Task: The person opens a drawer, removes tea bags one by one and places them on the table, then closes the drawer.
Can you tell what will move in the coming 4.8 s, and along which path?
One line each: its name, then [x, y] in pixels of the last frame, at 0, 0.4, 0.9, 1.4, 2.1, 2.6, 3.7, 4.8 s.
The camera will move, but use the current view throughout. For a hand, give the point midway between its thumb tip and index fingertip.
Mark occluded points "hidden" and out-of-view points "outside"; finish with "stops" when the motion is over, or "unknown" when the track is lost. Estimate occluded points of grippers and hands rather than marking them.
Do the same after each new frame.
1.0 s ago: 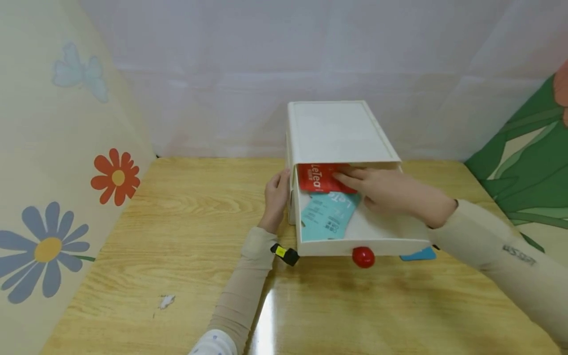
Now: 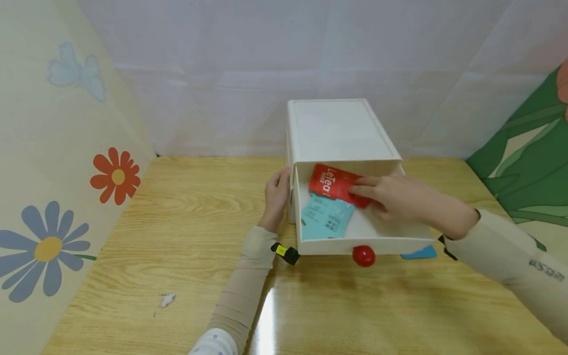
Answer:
red tea packet: [342, 185] [342, 185] [342, 185] [341, 184] [347, 180] [349, 178] [405, 158] [458, 173]
right hand: [372, 200] [366, 196] [363, 196] [362, 193] [367, 185] [367, 183] [434, 168] [479, 181]

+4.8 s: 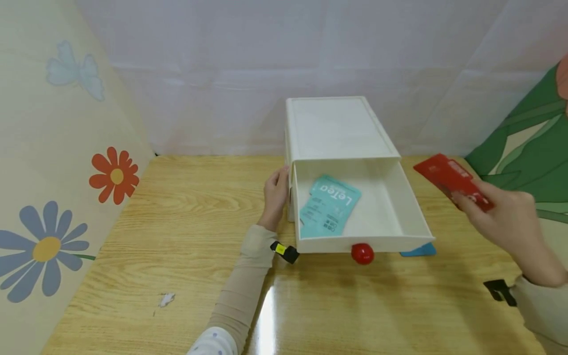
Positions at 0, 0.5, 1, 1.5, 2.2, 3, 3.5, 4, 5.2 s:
red tea packet: hidden [453, 201] [441, 213] [441, 224] [439, 231] [434, 235] stops
right hand: [474, 190] [468, 205] [455, 218] [452, 222] [471, 223] [463, 201] [458, 189] [435, 185] [357, 211]

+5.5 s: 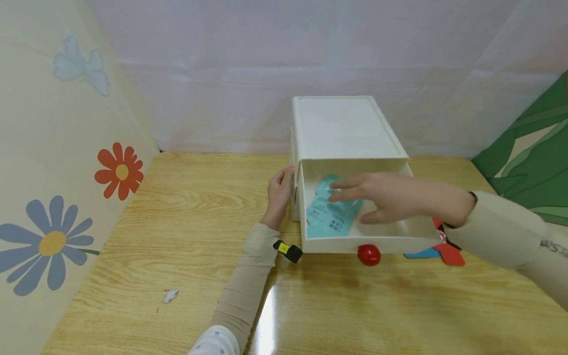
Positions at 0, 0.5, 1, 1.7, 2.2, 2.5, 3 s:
right hand: [356, 212] [355, 210] [354, 212] [361, 204] [363, 196] [367, 202] [369, 205]

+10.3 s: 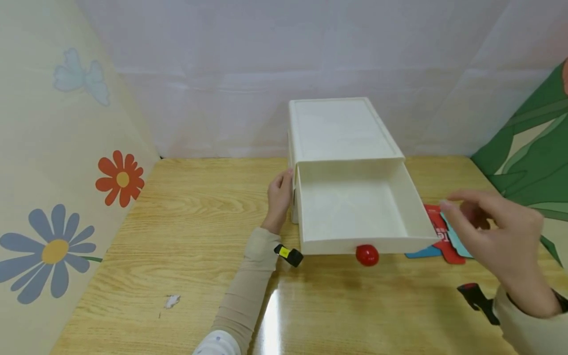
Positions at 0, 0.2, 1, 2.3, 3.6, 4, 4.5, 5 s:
white drawer with red knob: [364, 210] [364, 210] [363, 210] [361, 204] [353, 189] [352, 185] [349, 182] [346, 178]
right hand: [455, 203] [443, 217] [377, 268] [372, 251] [359, 213] [358, 206] [355, 195] [352, 186]

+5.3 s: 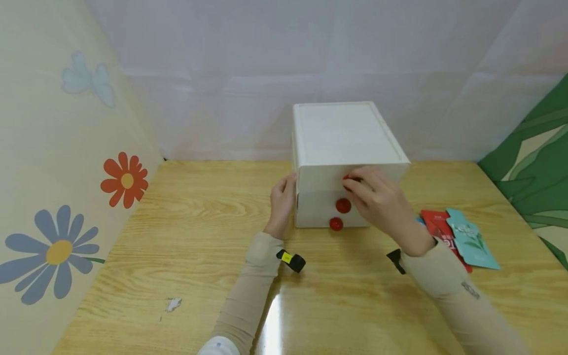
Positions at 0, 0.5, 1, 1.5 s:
right hand: [357, 188] [356, 196] [352, 206] unknown

